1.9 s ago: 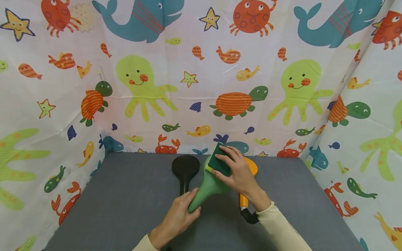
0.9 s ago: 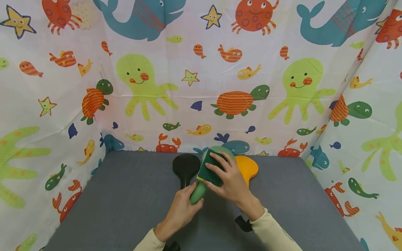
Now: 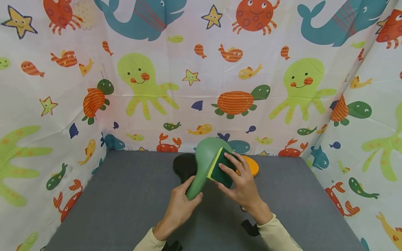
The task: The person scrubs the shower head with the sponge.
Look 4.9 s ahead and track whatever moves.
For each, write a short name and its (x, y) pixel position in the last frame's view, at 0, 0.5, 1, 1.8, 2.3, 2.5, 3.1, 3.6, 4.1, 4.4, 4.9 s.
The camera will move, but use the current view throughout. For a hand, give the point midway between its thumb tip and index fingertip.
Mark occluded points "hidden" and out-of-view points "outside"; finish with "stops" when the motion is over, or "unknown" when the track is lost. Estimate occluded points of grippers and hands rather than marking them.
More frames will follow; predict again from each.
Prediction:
green and yellow sponge: (222, 167) (227, 164) (227, 165) (218, 172) (224, 170) (229, 167) (229, 166) (219, 174) (214, 181) (214, 184) (212, 190)
left hand: (202, 183) (200, 183) (201, 185) (202, 182) (202, 184) (204, 186) (199, 179) (200, 177) (200, 175) (201, 172) (202, 169)
right hand: (219, 172) (224, 169) (224, 170) (216, 177) (222, 175) (227, 172) (226, 171) (216, 180) (211, 187) (211, 190) (209, 197)

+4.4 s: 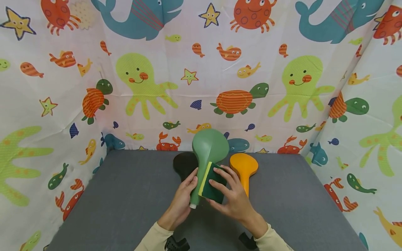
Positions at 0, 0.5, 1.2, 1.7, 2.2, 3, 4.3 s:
green and yellow sponge: (213, 182) (211, 188) (214, 185) (219, 172) (218, 176) (213, 190) (218, 180)
left hand: (200, 170) (201, 168) (204, 171) (206, 175) stops
right hand: (210, 188) (208, 195) (211, 192) (216, 179) (215, 182) (210, 199) (216, 188)

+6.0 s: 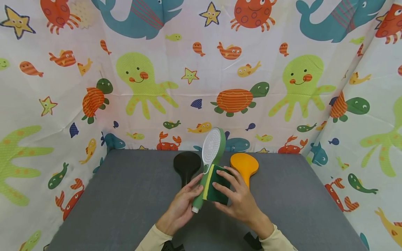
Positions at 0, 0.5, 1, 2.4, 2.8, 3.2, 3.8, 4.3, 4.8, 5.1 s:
green shower head: (209, 164) (210, 167) (211, 172) (205, 183) (203, 185) (204, 180) (207, 176) (210, 174) (210, 178) (210, 179)
green and yellow sponge: (217, 184) (220, 179) (230, 172) (243, 168) (243, 167) (240, 162) (231, 167) (228, 170) (233, 164) (233, 163)
left hand: (205, 178) (206, 183) (206, 187) (194, 197) (192, 198) (195, 194) (200, 192) (203, 191) (202, 195) (202, 195)
right hand: (213, 192) (219, 185) (228, 178) (244, 170) (244, 167) (238, 165) (226, 172) (223, 176) (228, 170) (227, 170)

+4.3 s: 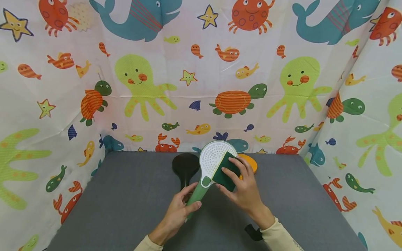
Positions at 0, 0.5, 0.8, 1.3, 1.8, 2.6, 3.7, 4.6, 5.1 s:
green shower head: (209, 175) (209, 179) (209, 180) (209, 178) (210, 179) (213, 178) (215, 177) stops
green and yellow sponge: (227, 171) (232, 164) (232, 164) (225, 170) (227, 169) (231, 165) (232, 161) (226, 162) (228, 158)
left hand: (202, 192) (201, 196) (201, 197) (203, 193) (204, 195) (206, 193) (209, 191) stops
right hand: (222, 177) (227, 171) (226, 171) (221, 177) (223, 176) (226, 172) (227, 166) (222, 169) (224, 164)

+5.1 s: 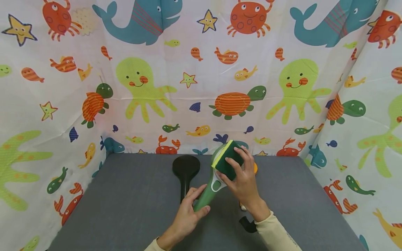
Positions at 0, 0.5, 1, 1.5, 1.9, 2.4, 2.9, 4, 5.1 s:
green shower head: (217, 181) (214, 184) (208, 185) (208, 169) (211, 170) (209, 164) (210, 164) (206, 161) (204, 164)
green and yellow sponge: (227, 160) (221, 163) (219, 169) (219, 173) (221, 173) (216, 180) (216, 186) (209, 192) (211, 193)
left hand: (211, 194) (211, 193) (209, 189) (208, 187) (210, 186) (205, 180) (207, 181) (201, 173) (203, 177)
right hand: (224, 166) (217, 170) (215, 176) (215, 180) (217, 180) (213, 187) (212, 195) (206, 202) (208, 203)

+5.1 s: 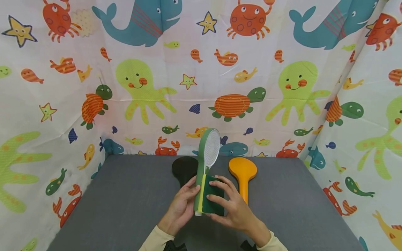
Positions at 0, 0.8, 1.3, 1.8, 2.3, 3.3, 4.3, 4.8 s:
green shower head: (204, 165) (206, 169) (205, 166) (206, 168) (207, 173) (206, 176) (213, 174) (214, 176)
green and yellow sponge: (211, 195) (216, 187) (211, 195) (212, 196) (216, 189) (234, 178) (256, 186) (259, 187)
left hand: (203, 178) (204, 181) (201, 176) (202, 179) (204, 186) (203, 185) (213, 182) (215, 183)
right hand: (208, 204) (212, 196) (208, 205) (209, 204) (213, 198) (230, 185) (251, 191) (254, 191)

